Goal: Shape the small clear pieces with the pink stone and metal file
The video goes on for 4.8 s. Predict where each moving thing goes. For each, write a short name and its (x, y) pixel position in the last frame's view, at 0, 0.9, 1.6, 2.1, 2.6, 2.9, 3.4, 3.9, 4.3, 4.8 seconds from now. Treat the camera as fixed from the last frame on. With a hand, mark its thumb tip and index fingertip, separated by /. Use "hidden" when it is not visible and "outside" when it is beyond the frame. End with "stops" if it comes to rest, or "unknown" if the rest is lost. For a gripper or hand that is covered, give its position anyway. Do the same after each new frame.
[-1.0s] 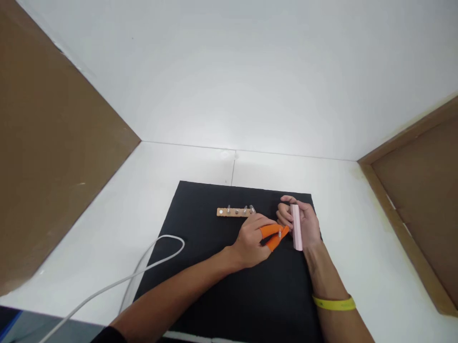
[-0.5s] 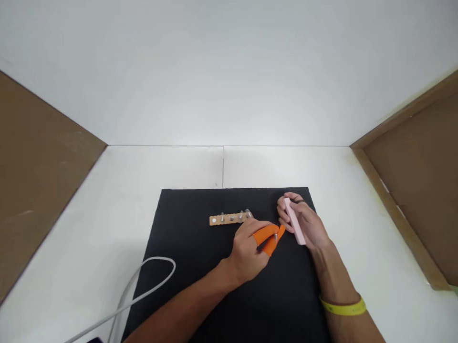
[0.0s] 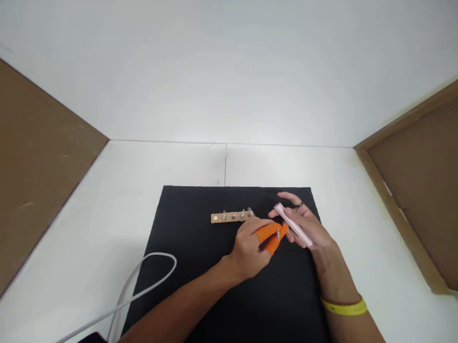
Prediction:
orange pliers: (274, 233) (283, 253) (277, 246) (273, 243) (269, 238) stops
pink sharpening stone: (293, 225) (311, 218) (305, 197) (307, 201) (301, 204) (299, 201) (294, 204) (291, 205) (291, 206) (301, 210)
left hand: (277, 231)/(281, 230) (285, 250)/(290, 248) (279, 245)/(284, 239) (275, 240)/(282, 237) (273, 238)/(278, 235) stops
right hand: (286, 207)/(278, 195) (307, 211)/(287, 194) (296, 200)/(283, 197) (291, 206)/(283, 203) (286, 208)/(279, 206) (284, 207)/(279, 202) (280, 210)/(278, 202) (279, 212)/(275, 206) (279, 213)/(276, 205) (288, 219)/(289, 208)

